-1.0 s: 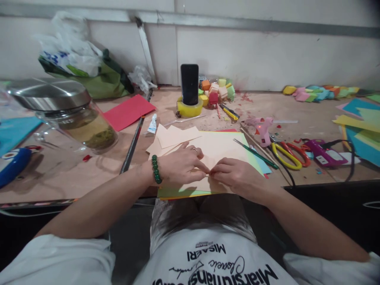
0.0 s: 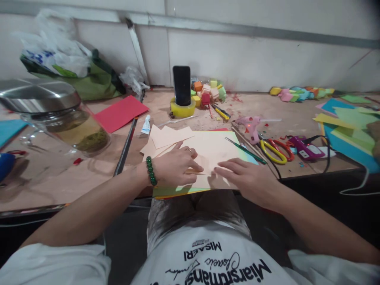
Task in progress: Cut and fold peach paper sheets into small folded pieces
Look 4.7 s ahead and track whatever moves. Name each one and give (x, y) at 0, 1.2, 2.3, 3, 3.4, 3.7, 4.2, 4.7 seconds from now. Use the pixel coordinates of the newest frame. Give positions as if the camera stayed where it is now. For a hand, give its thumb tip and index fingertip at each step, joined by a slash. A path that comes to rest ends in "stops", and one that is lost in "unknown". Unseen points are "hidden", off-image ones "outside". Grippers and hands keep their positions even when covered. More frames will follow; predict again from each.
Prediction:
peach paper square: (204, 164) (205, 166) (206, 165) (208, 163) (207, 162) (209, 160) (210, 175) (212, 167)
left hand: (194, 175)/(203, 175) (193, 187)/(199, 179) (190, 190)/(188, 179) (191, 185)/(186, 178) (190, 174)/(184, 147) (184, 173)/(192, 162) (187, 190)/(202, 182) (192, 167)/(184, 174)
right hand: (235, 172)/(219, 172) (224, 177)/(212, 180) (242, 175)/(231, 179) (239, 168)/(232, 169) (223, 156)/(221, 153) (236, 158)/(233, 162) (222, 190)/(212, 181) (225, 168)/(232, 176)

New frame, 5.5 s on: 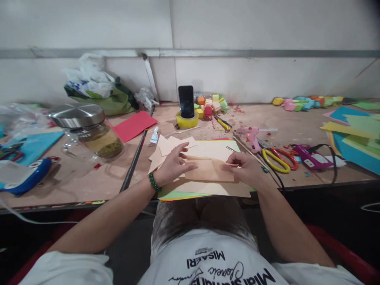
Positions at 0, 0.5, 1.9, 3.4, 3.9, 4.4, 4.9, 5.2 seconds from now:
left hand: (196, 166)/(191, 148) (197, 164)/(186, 172) (198, 166)/(189, 171) (200, 172)/(202, 176) (201, 184)/(207, 186) (199, 185)/(206, 186) stops
right hand: (220, 166)/(230, 169) (222, 166)/(226, 160) (226, 162)/(230, 153) (219, 167)/(211, 169) (215, 184)/(207, 186) (213, 190)/(214, 195) (237, 189)/(233, 195) (240, 183)/(226, 186)

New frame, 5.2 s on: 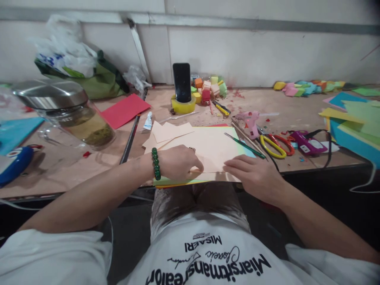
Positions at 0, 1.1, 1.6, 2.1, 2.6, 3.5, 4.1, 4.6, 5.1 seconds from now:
peach paper square: (204, 162) (202, 163) (203, 162) (203, 162) (205, 162) (199, 152) (203, 160) (204, 152) (203, 155)
left hand: (193, 172)/(202, 172) (177, 189)/(186, 183) (172, 190)/(186, 177) (193, 190)/(196, 174) (187, 178)/(184, 174) (194, 172)/(203, 166) (183, 171)/(190, 169) (182, 156)/(179, 163) (197, 167)/(202, 153)
right hand: (238, 169)/(223, 172) (214, 175)/(204, 177) (230, 175)/(222, 180) (220, 173)/(206, 173) (237, 168)/(229, 172) (224, 156)/(217, 156) (227, 170)/(213, 169) (219, 157)/(216, 148) (216, 159)/(209, 156)

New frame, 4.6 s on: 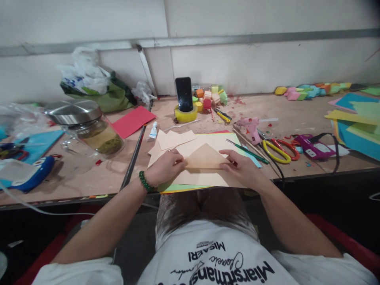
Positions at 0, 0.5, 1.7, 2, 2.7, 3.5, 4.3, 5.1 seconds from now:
peach paper square: (205, 158) (205, 161) (211, 157) (212, 173) (209, 165) (207, 166) (206, 170) (205, 169)
left hand: (185, 162)/(182, 169) (199, 173)/(203, 159) (187, 169)/(193, 165) (187, 187)/(198, 186) (188, 168)/(185, 175) (188, 169)/(183, 172) (193, 162)/(189, 172) (190, 165)/(183, 176)
right hand: (221, 163)/(218, 154) (217, 165)/(211, 161) (231, 165)/(234, 145) (223, 173)/(222, 174) (223, 168)/(223, 157) (216, 164)/(220, 158) (219, 167)/(228, 165) (224, 159)/(230, 146)

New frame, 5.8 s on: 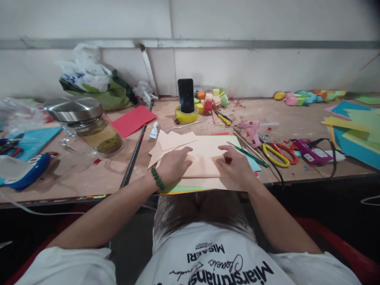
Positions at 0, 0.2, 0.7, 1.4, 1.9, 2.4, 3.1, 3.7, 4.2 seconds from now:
peach paper square: (205, 166) (206, 164) (206, 167) (205, 168) (206, 169) (207, 168) (204, 169) (203, 163) (200, 160)
left hand: (188, 160)/(192, 152) (191, 156)/(190, 155) (188, 158)/(187, 162) (199, 178)/(198, 182) (198, 180)/(198, 185) (209, 200)/(206, 180) (187, 193)/(186, 184) (187, 174)/(181, 150) (180, 175)/(184, 171)
right hand: (219, 159)/(217, 150) (222, 156)/(224, 146) (219, 158)/(221, 147) (214, 165)/(206, 168) (217, 182)/(213, 184) (232, 178)/(225, 184) (236, 179)/(223, 184) (205, 167)/(204, 151) (221, 163)/(216, 170)

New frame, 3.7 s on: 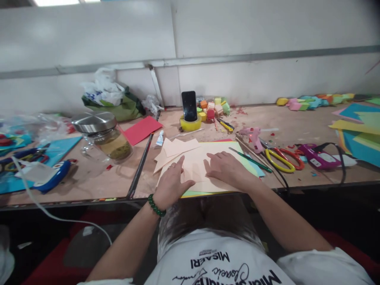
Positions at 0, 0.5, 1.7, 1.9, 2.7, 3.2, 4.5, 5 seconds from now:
peach paper square: (205, 169) (202, 165) (209, 172) (207, 173) (207, 172) (210, 169) (211, 176) (212, 173)
left hand: (191, 180)/(184, 156) (184, 180)/(187, 176) (187, 174)/(182, 180) (192, 178)/(198, 169) (188, 180)/(186, 166) (193, 185)/(199, 184) (185, 179)/(192, 181) (198, 179)/(204, 170)
right hand: (207, 173)/(206, 156) (222, 168)/(217, 174) (225, 176)/(225, 162) (220, 177)/(214, 170) (240, 181)/(230, 185) (227, 177)/(228, 156) (226, 184)/(222, 184) (225, 175)/(221, 169)

